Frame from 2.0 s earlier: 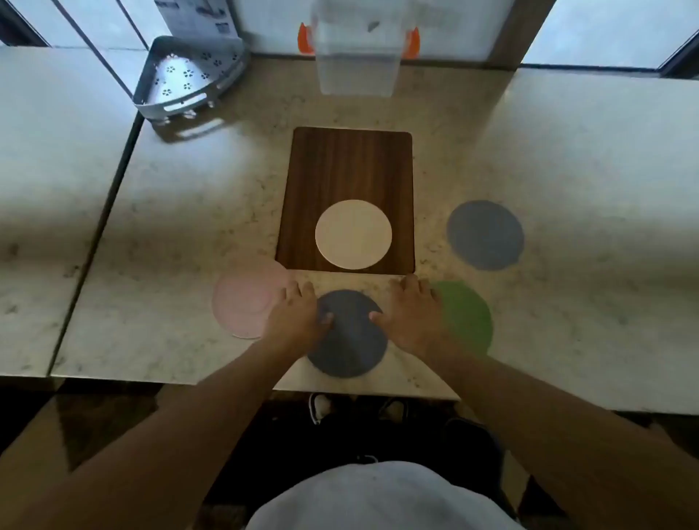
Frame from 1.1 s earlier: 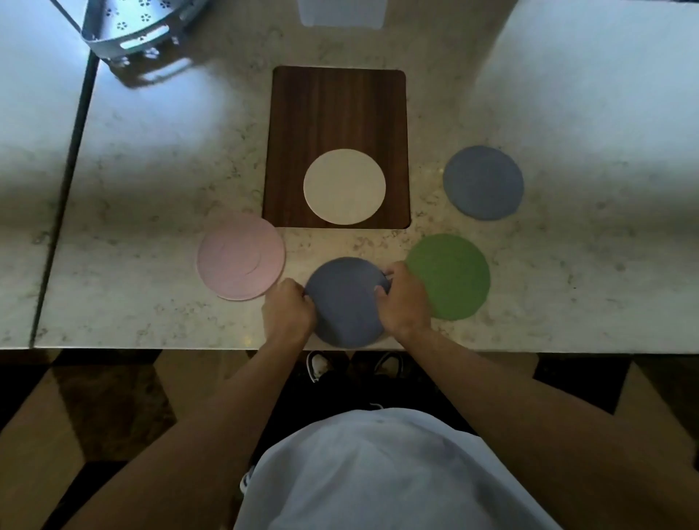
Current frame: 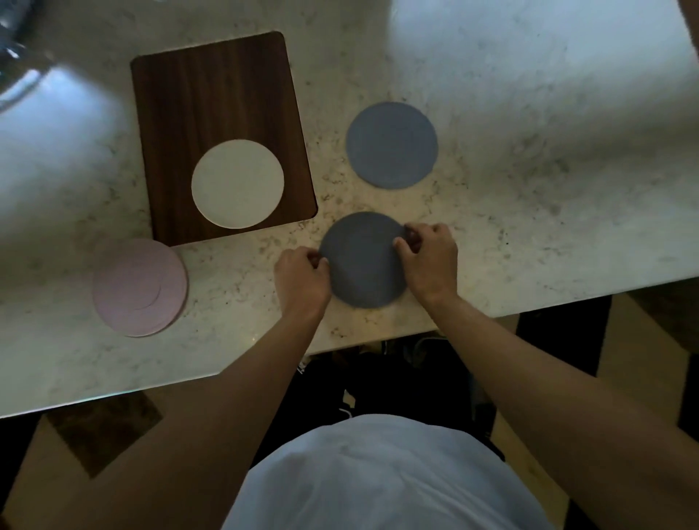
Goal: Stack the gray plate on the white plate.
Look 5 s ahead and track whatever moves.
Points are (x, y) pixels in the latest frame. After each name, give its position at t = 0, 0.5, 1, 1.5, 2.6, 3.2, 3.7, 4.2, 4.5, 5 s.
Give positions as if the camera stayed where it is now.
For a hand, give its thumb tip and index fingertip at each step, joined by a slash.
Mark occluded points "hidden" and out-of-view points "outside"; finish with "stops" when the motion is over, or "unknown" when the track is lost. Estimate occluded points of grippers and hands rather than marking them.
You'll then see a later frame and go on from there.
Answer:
dark gray round plate: (366, 259) (367, 261) (251, 273) (134, 291) (133, 289) (185, 217) (228, 177) (232, 182) (232, 182) (242, 176)
left hand: (322, 257)/(321, 257) (323, 256)/(316, 254) (207, 268)/(209, 268) (83, 302)/(87, 294) (97, 300)/(99, 305) (147, 219)/(144, 214) (186, 182)/(185, 175) (190, 186)/(191, 181) (187, 190)/(195, 194) (200, 176)/(205, 179)
right hand: (399, 240)/(407, 228) (396, 243)/(404, 231) (281, 246)/(282, 233) (164, 263)/(167, 249) (163, 266)/(177, 253) (220, 183)/(232, 184) (262, 150)/(271, 152) (267, 158)/(277, 157) (265, 160)/(276, 166) (278, 158)/(282, 159)

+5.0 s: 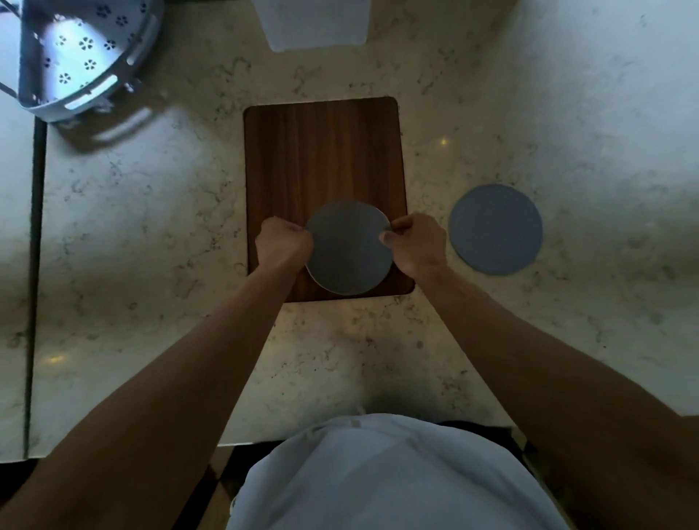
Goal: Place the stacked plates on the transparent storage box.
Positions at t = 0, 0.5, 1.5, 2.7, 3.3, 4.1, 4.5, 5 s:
dark gray round plate: (347, 247) (476, 226) (509, 225) (493, 231) (378, 151) outside outside outside
left hand: (304, 240)/(309, 243) (435, 215)/(433, 210) (464, 216)/(457, 212) (443, 213)/(445, 216) (323, 142)/(324, 137) outside outside outside
right hand: (383, 231)/(387, 231) (513, 212)/(518, 211) (542, 217)/(548, 220) (523, 222)/(520, 222) (422, 136)/(418, 132) outside outside outside

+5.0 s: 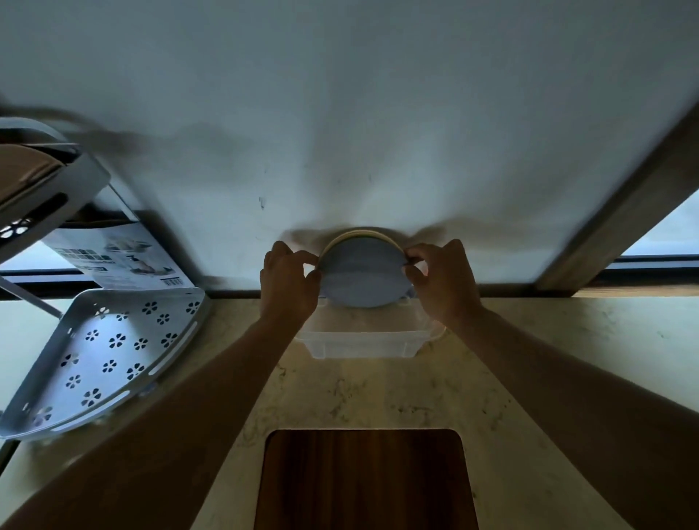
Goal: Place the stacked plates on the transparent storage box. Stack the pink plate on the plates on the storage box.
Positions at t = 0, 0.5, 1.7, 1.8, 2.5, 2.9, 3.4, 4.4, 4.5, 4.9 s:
pink lettered plate set with hanging tab: (13, 173) (13, 173) (13, 173) (13, 173) (13, 173) (13, 173) (12, 200) (16, 174) (64, 207) (284, 261)
left hand: (315, 271)/(316, 262) (319, 269)/(314, 260) (310, 258)/(309, 254) (311, 258)/(305, 251) (132, 235)/(124, 211) outside outside outside outside (82, 253)/(97, 245)
right hand: (406, 262)/(405, 252) (403, 265)/(405, 256) (399, 272)/(411, 247) (400, 269)/(411, 248) (188, 226)/(231, 209) outside outside unknown

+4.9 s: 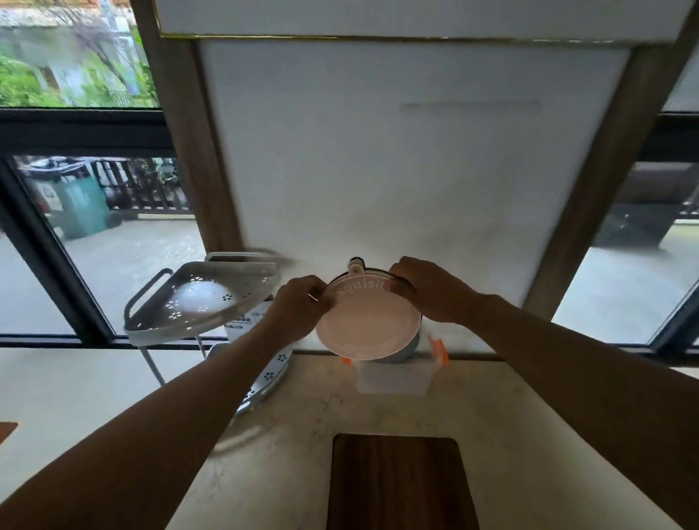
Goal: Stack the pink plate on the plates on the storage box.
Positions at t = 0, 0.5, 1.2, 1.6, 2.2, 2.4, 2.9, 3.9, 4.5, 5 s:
pink lettered plate set with hanging tab: (368, 315) (397, 317) (391, 339) stops
left hand: (336, 298)/(332, 297) (371, 297)/(374, 293) (368, 322)/(370, 318) (370, 324)/(373, 315) (371, 328)/(369, 320) stops
right hand: (391, 281)/(401, 292) (422, 291)/(426, 291) (412, 320)/(414, 319) (413, 322)/(415, 318) (414, 330)/(416, 322) (412, 326)/(414, 321) (413, 328)/(414, 323) (413, 328)/(415, 322) (410, 328)/(413, 323) (408, 329)/(412, 324)

